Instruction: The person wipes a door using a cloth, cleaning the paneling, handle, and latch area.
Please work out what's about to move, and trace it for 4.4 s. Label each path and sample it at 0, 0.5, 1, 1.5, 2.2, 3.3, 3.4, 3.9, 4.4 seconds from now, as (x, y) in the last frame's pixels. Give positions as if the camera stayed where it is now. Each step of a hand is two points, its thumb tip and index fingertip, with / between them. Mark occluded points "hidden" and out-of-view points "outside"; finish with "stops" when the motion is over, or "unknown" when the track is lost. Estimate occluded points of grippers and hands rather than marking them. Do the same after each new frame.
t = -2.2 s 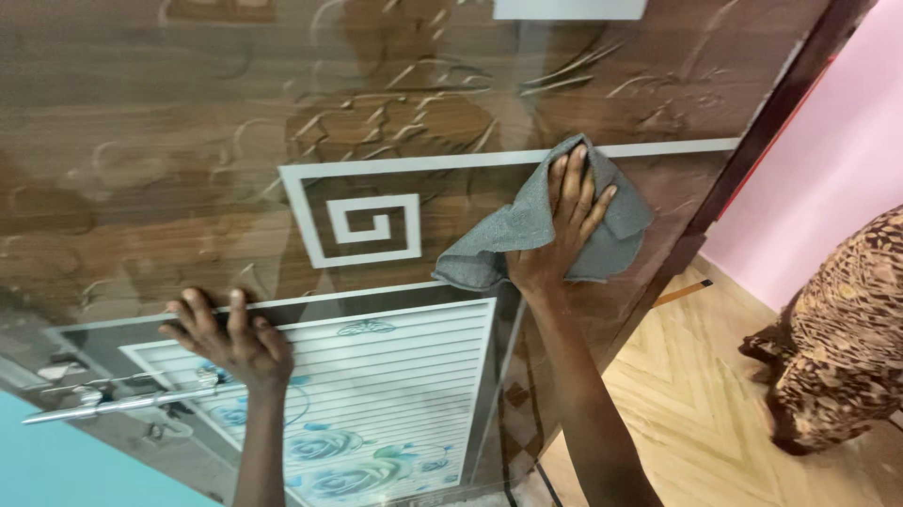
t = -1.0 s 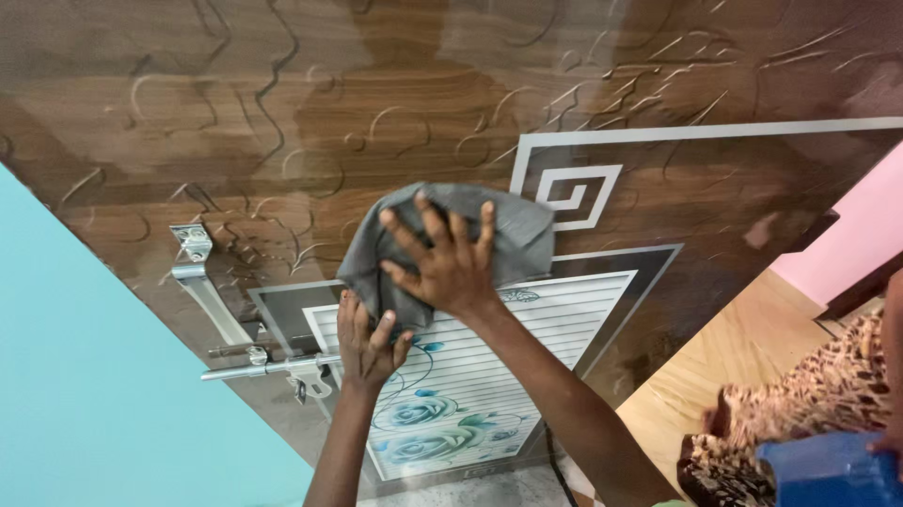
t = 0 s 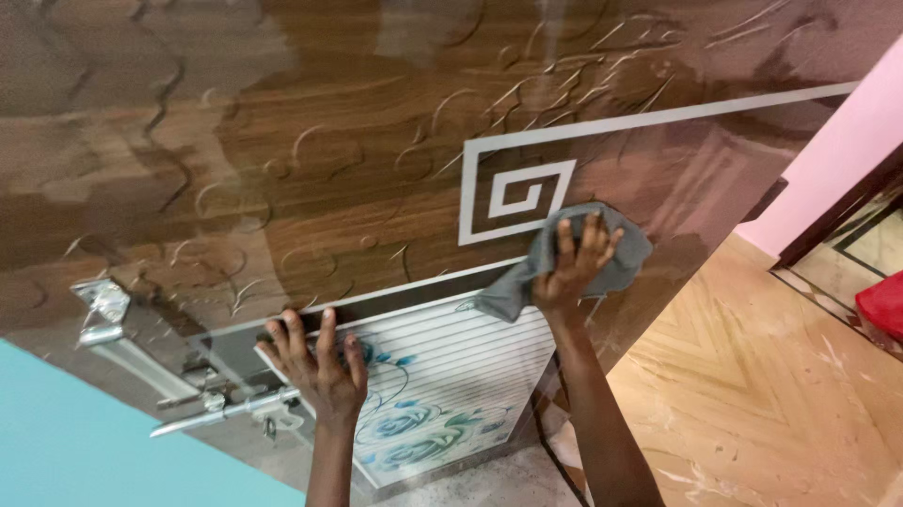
grey cleaning cloth: (571, 258) (650, 255) (727, 214) (580, 226) (712, 148) (639, 274) (630, 270) (532, 308) (620, 277)
left hand: (351, 333)/(330, 309) (384, 315)/(338, 304) (392, 310)/(343, 301) (420, 306)/(376, 286) stops
right hand: (541, 252)/(568, 216) (629, 252)/(667, 214) (714, 202)/(751, 171) (515, 246)/(531, 196) (666, 146)/(730, 83) (622, 253)/(671, 236) (598, 259)/(656, 239) (504, 323)/(513, 286) (591, 276)/(612, 248)

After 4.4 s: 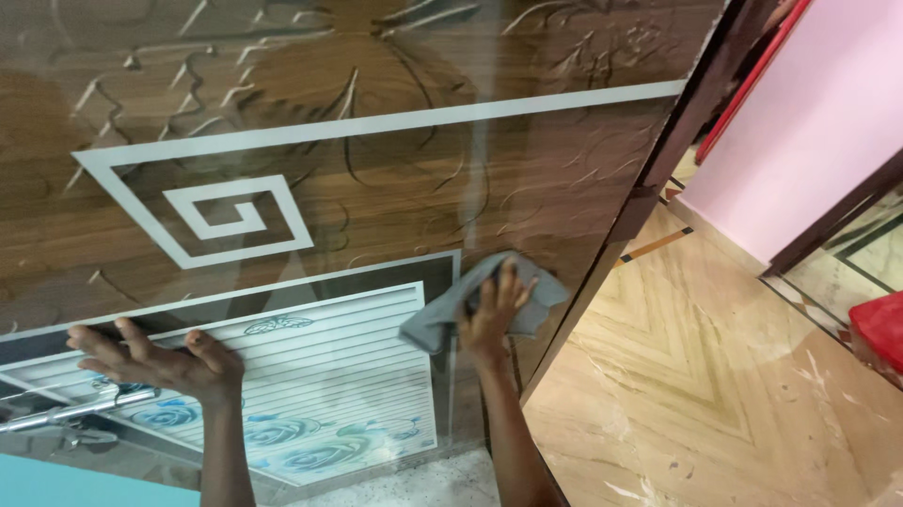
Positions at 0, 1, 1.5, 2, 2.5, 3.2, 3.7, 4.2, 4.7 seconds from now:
grey cleaning cloth: (487, 301) (523, 219) (505, 239) (346, 249) (170, 274) (338, 196) outside outside outside
left hand: (192, 340)/(120, 319) (187, 340)/(120, 314) (182, 339)/(111, 317) (291, 376)/(266, 353) (219, 259)/(175, 226) (403, 203)/(404, 148) (30, 173)/outside outside outside
right hand: (453, 299)/(481, 268) (487, 195)/(529, 152) (458, 253)/(501, 195) (265, 280)/(294, 208) (345, 412)/(325, 349) outside/(290, 489) (475, 305)/(525, 282) (461, 297)/(517, 280) (424, 305)/(520, 282)

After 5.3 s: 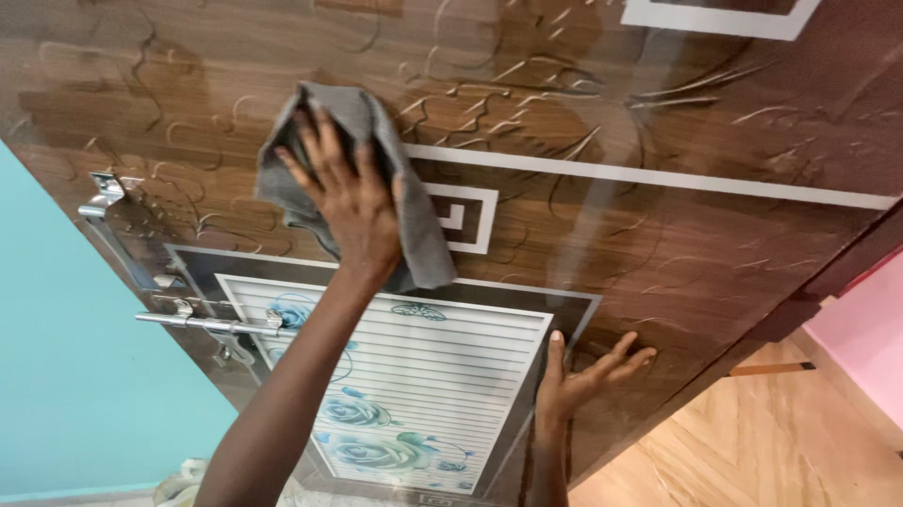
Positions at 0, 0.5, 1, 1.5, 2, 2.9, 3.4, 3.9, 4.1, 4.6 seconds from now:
grey cleaning cloth: (356, 183) (480, 261) (318, 268) (194, 257) (264, 275) (193, 314) (256, 316) (334, 315) (360, 320) (366, 330)
left hand: (399, 165)/(358, 117) (527, 260)/(518, 225) (352, 254)/(315, 219) (221, 238)/(167, 225) (299, 250)/(231, 246) (194, 309)/(144, 306) (287, 312)/(227, 294) (376, 329)/(356, 303) (388, 342)/(384, 314) (347, 333)/(353, 308)
right hand: (558, 335)/(635, 335) (551, 341)/(590, 323) (643, 288)/(712, 288) (643, 285)/(704, 288) (645, 280)/(709, 285) (643, 281)/(700, 285) (642, 280)/(708, 282) (641, 281)/(704, 280) (603, 299)/(655, 293) (390, 326)/(409, 292)

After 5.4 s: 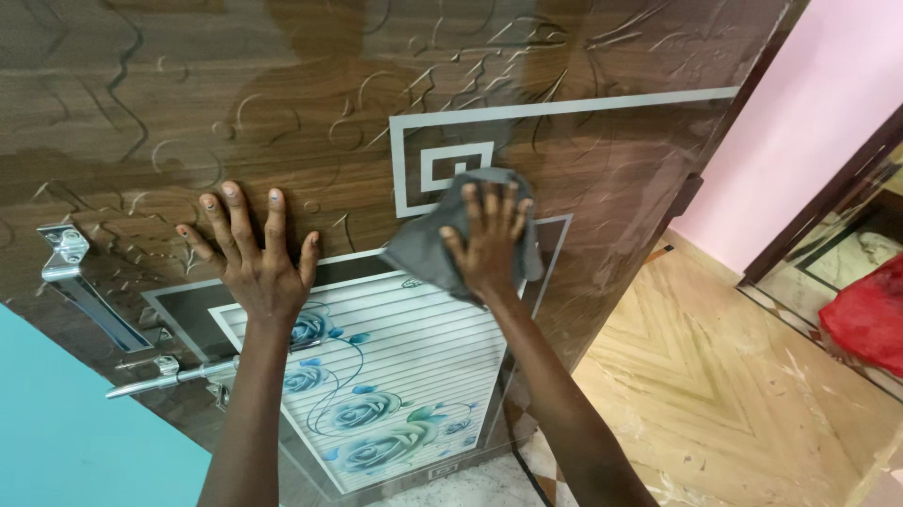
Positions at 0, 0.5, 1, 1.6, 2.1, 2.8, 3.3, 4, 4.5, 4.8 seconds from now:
grey cleaning cloth: (468, 237) (452, 232) (541, 206) (522, 211) (585, 180) (597, 256) (503, 246) (585, 259) (581, 282) (512, 271)
right hand: (445, 232)/(472, 186) (429, 217)/(464, 176) (522, 182)/(570, 153) (457, 217)/(489, 173) (572, 163)/(615, 122) (588, 230)/(629, 228) (470, 234)/(519, 210) (553, 250)/(584, 223) (573, 259)/(605, 260) (487, 253)/(529, 236)

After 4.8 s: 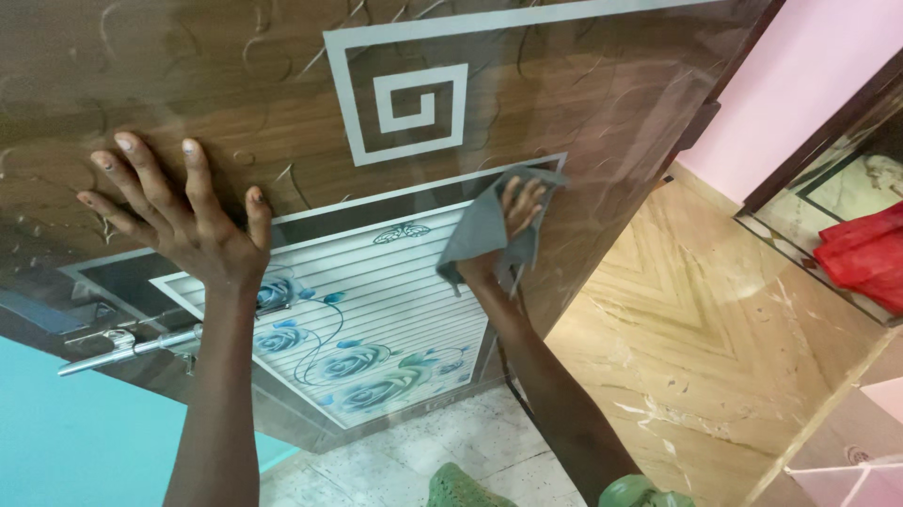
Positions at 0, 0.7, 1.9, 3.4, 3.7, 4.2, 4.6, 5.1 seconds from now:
grey cleaning cloth: (498, 225) (496, 247) (527, 234) (518, 227) (572, 219) (518, 216) (472, 237) (593, 204)
left hand: (251, 190)/(196, 143) (253, 195)/(199, 152) (225, 198)/(207, 173) (260, 219)/(216, 196) (288, 231)/(236, 204) (338, 241)/(277, 216) (331, 232)/(291, 202) (318, 232)/(290, 201)
right hand: (469, 206)/(517, 184) (460, 249)/(470, 221) (504, 227)/(541, 202) (497, 240)/(523, 191) (558, 208)/(614, 180) (480, 213)/(538, 177) (434, 254)/(441, 215) (563, 193)/(625, 159)

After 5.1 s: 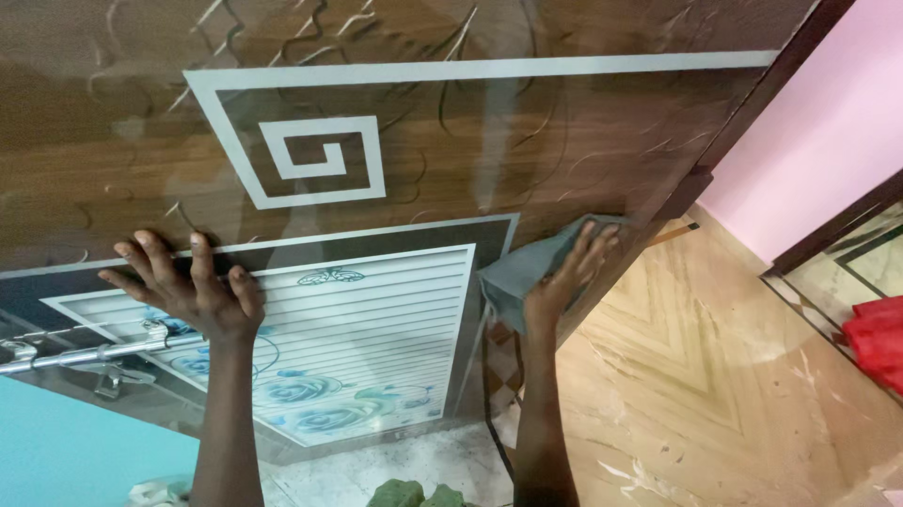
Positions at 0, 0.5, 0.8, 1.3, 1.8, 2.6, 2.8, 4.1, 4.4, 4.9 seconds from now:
grey cleaning cloth: (550, 268) (478, 268) (438, 277) (384, 277) (461, 229) (612, 209) (612, 216) (396, 236) (256, 228) (26, 310)
left hand: (233, 271)/(203, 235) (227, 273)/(199, 234) (224, 269)/(197, 232) (221, 273)/(196, 235) (219, 272)/(195, 235) (225, 267)/(199, 232) (225, 267)/(199, 231) (375, 286)/(347, 223) (292, 242)/(246, 200) (71, 285)/outside
right hand: (521, 251)/(590, 224) (444, 247)/(499, 215) (409, 281)/(412, 239) (340, 288)/(342, 245) (401, 204)/(474, 175) (587, 174)/(635, 144) (589, 186)/(644, 165) (376, 253)/(408, 198) (469, 275)/(516, 251) (482, 278)/(521, 254)

